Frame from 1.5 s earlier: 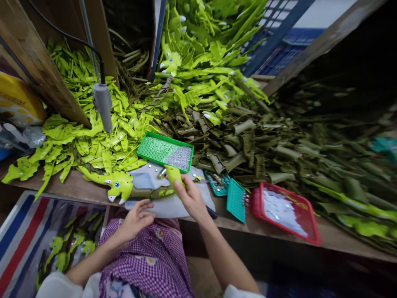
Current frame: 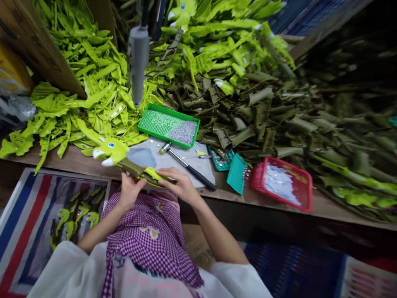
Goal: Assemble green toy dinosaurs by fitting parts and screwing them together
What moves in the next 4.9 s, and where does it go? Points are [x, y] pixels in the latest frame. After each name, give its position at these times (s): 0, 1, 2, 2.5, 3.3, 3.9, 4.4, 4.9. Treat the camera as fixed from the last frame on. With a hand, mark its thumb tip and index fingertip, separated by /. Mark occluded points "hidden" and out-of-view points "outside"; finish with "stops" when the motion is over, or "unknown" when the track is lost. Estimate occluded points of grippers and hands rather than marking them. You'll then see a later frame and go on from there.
green toy dinosaur with olive handle: [116, 151] [126, 139] [132, 130] [132, 130] [118, 154] stops
narrow lime green cover piece: [156, 175] [163, 166] [170, 159] [181, 168] [155, 175] stops
gray electric screwdriver: [138, 62] [138, 62] [138, 62] [138, 62] [138, 62] [151, 83] [181, 82] [184, 87]
left hand: [146, 179]/[132, 164] [154, 167]/[153, 161] [162, 154]/[164, 153] [175, 166]/[181, 162] [152, 174]/[147, 171] [151, 171]/[141, 165] stops
right hand: [161, 183]/[156, 174] [164, 170]/[163, 160] [179, 159]/[181, 149] [181, 174]/[181, 166] [172, 184]/[172, 176] [142, 102]/[146, 91] [167, 85]/[163, 91] [170, 93]/[163, 99]

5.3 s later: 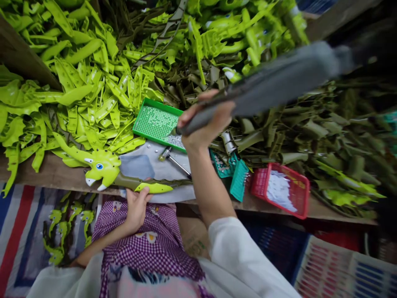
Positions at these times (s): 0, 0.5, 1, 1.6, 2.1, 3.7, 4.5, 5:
narrow lime green cover piece: [154, 188] [148, 189] [142, 190] [154, 188] [154, 189] [155, 183] stops
gray electric screwdriver: [261, 87] [181, 194] [194, 128] [203, 78] [209, 79] [203, 103] [263, 132] [171, 157]
left hand: [148, 187]/[134, 177] [147, 189]/[135, 179] [146, 189]/[135, 181] [149, 186]/[133, 175] [151, 186]/[135, 176] [128, 178]/[124, 176] [130, 177]/[129, 177] unknown
right hand: [217, 111]/[190, 102] [159, 209]/[141, 185] unknown

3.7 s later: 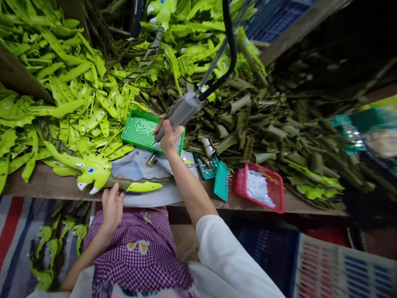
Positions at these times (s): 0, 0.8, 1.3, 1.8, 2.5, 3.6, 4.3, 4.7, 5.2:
green toy dinosaur with olive handle: [97, 171] [100, 172] [97, 173] [94, 174] [99, 171] [99, 173] [99, 175] [95, 182] [105, 233]
narrow lime green cover piece: [145, 187] [145, 186] [145, 186] [145, 187] [147, 183] [140, 186] [138, 187] [154, 191] [178, 196]
gray electric screwdriver: [181, 113] [225, 134] [159, 158] [113, 174] [181, 119] [171, 154] [169, 160] [126, 99] [126, 99]
right hand: [165, 119]/[159, 121] [188, 150]/[167, 136] unknown

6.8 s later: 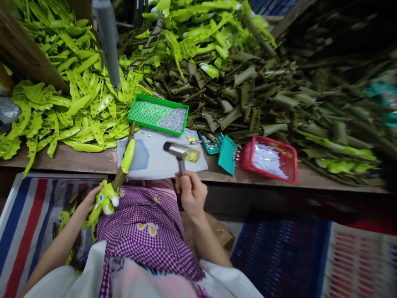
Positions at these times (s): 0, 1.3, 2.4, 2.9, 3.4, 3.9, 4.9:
green toy dinosaur with olive handle: [107, 199] [126, 192] [125, 187] [153, 181] [161, 168] [147, 157] [148, 157]
narrow lime green cover piece: [128, 156] [139, 146] [198, 185] [197, 180] [196, 176] stops
small hammer with black grip: [182, 168] [140, 183] [171, 165] stops
left hand: [106, 186]/[109, 190] [120, 182]/[122, 183] [120, 203]/[119, 203] [95, 179]/[99, 171] [110, 175]/[107, 171] [140, 155]/[138, 152] [141, 155]/[138, 152]
right hand: [180, 177]/[174, 175] [145, 188]/[141, 182] [144, 188]/[149, 180] [176, 188]/[182, 179] [185, 174]/[187, 172] [262, 139]/[265, 144] unknown

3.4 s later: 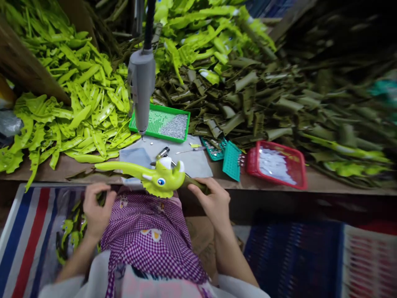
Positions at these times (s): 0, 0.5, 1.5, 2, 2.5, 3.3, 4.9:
green toy dinosaur with olive handle: [166, 178] [148, 167] [149, 166] [150, 168] [152, 168] [154, 171] hidden
narrow lime green cover piece: [201, 186] [199, 183] [199, 183] hidden hidden [192, 184] hidden
small white plastic teeth piece: hidden hidden hidden [157, 153] [149, 147] hidden hidden
left hand: [114, 188]/[111, 183] [143, 165]/[141, 161] [144, 165]/[141, 161] stops
right hand: [191, 185]/[192, 182] [268, 146]/[271, 149] unknown

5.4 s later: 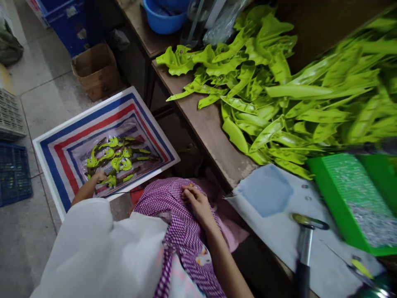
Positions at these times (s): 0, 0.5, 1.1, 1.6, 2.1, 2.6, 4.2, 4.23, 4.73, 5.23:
lime green dinosaur head half-shell: [198, 82] [198, 82] [198, 82] [198, 82] [224, 74] [244, 130] outside outside hidden outside
right hand: [184, 190]/[182, 188] [181, 189]/[178, 187] [231, 195]/[220, 189] [249, 202]/[234, 193] [377, 161]/[338, 148] [332, 235]/[311, 221] outside outside unknown

